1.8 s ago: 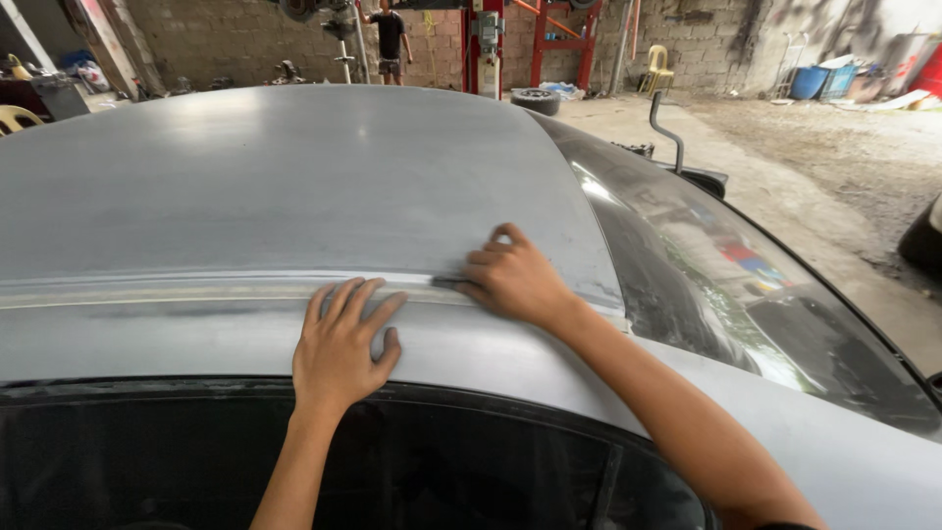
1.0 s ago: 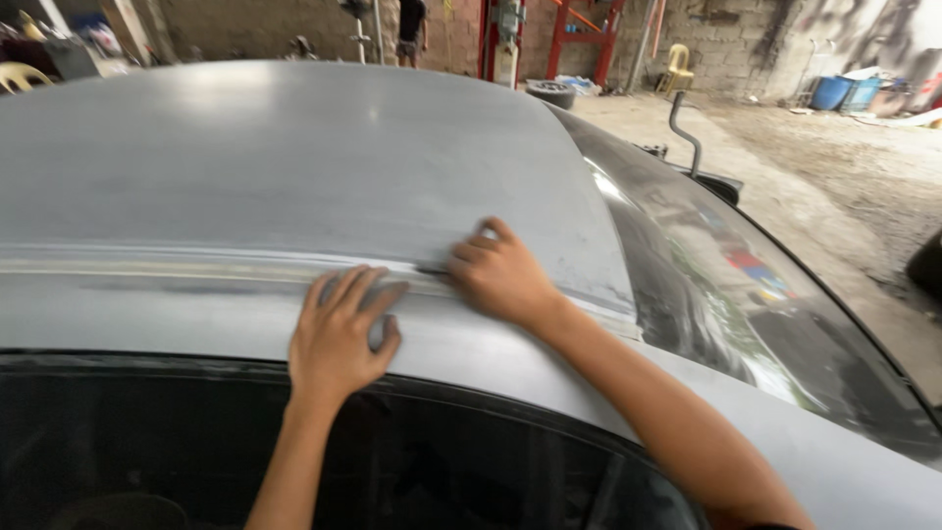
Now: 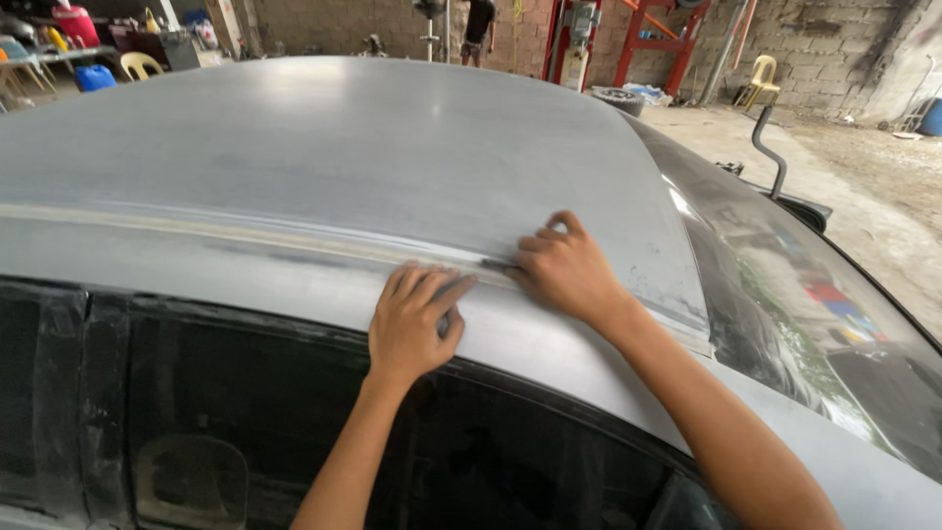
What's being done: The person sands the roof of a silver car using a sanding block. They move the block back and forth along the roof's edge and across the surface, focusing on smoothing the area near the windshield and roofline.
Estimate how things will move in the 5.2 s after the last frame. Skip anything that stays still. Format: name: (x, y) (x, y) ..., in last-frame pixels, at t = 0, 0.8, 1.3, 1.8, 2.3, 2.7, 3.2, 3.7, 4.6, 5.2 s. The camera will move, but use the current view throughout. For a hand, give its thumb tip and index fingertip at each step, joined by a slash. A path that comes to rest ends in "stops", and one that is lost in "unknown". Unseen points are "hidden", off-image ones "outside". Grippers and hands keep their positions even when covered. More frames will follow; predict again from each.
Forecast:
dark gray sanding block: (503, 266) (640, 272) (594, 295) (588, 293) (551, 277) (551, 275) (522, 267) (514, 266) (495, 263) (532, 274)
left hand: (452, 306)/(468, 277) (455, 301)/(458, 262) (452, 267)/(444, 266) (454, 266)/(447, 268) (455, 269)/(453, 264) (457, 268)/(456, 263) (457, 268)/(456, 263) (455, 269)/(454, 262) (479, 273)/(496, 227) (519, 269)/(519, 266)
right hand: (500, 269)/(516, 266) (634, 283)/(651, 269) (608, 311)/(609, 291) (597, 304)/(596, 293) (560, 285)/(565, 276) (558, 282)/(568, 274) (548, 287)/(549, 261) (536, 277)/(543, 270) (509, 267)/(517, 263) (604, 283)/(614, 261)

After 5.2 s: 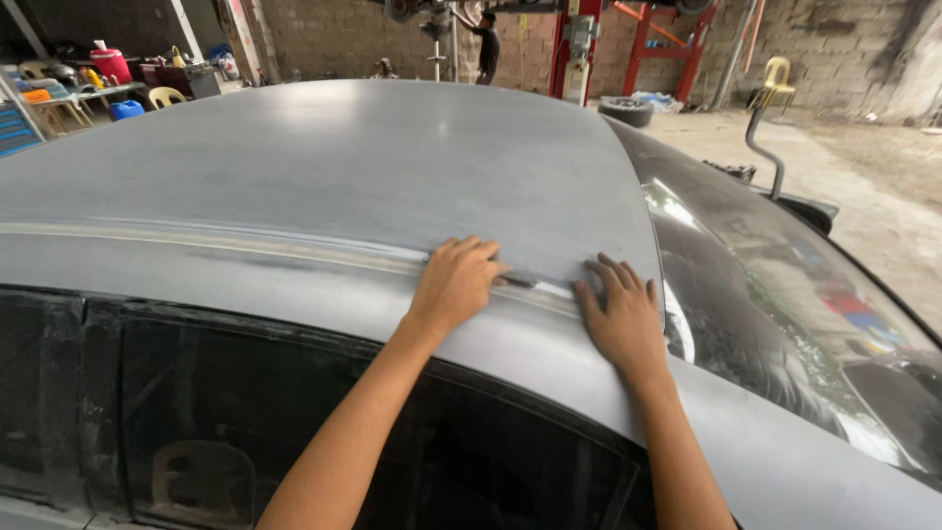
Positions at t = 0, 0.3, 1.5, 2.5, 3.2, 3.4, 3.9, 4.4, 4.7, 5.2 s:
dark gray sanding block: (509, 278) (517, 284) (492, 274) (454, 265) (536, 277) (507, 274) (538, 283) (567, 292) (537, 280) (578, 292)
left hand: (496, 274)/(497, 270) (498, 274)/(497, 275) (463, 275)/(467, 270) (485, 266)/(480, 262) (506, 267)/(503, 275) (501, 271)/(498, 280) (524, 272)/(518, 287) (536, 279)/(532, 290) (527, 281)/(518, 283) (544, 276)/(537, 288)
right hand: (579, 285)/(591, 263) (579, 288)/(587, 269) (545, 282)/(555, 265) (558, 278)/(565, 270) (602, 288)/(604, 280) (599, 284)/(601, 277) (605, 287)/(606, 279) (607, 289)/(607, 281) (604, 288)/(604, 281) (623, 293)/(619, 281)

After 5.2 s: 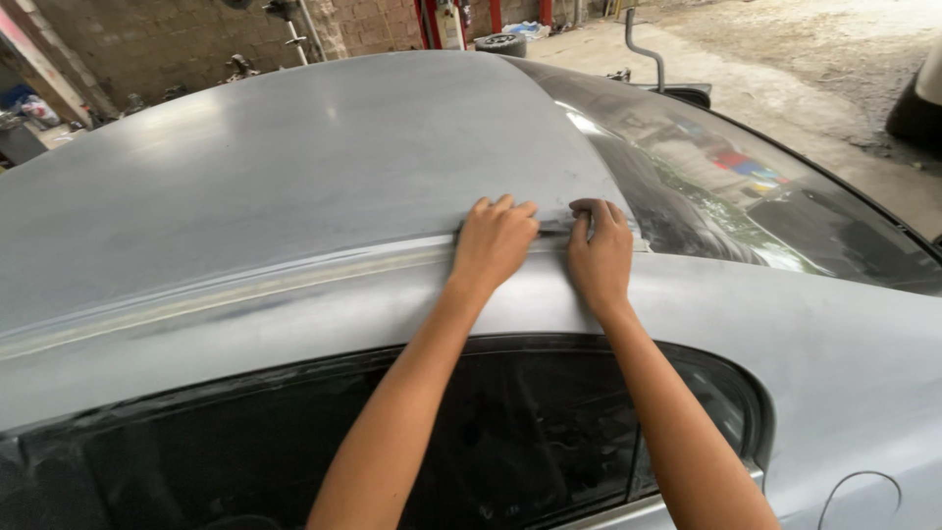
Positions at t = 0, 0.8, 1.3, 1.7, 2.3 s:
dark gray sanding block: (545, 230) (567, 232) (575, 234) (568, 235) (520, 232)
left hand: (508, 225)/(505, 239) (540, 227)/(533, 236) (553, 231)/(546, 236) (544, 232)/(540, 237) (510, 231)/(504, 237)
right hand: (585, 216)/(578, 206) (618, 217)/(615, 205) (617, 227)/(608, 210) (619, 234)/(607, 208) (622, 232)/(618, 200)

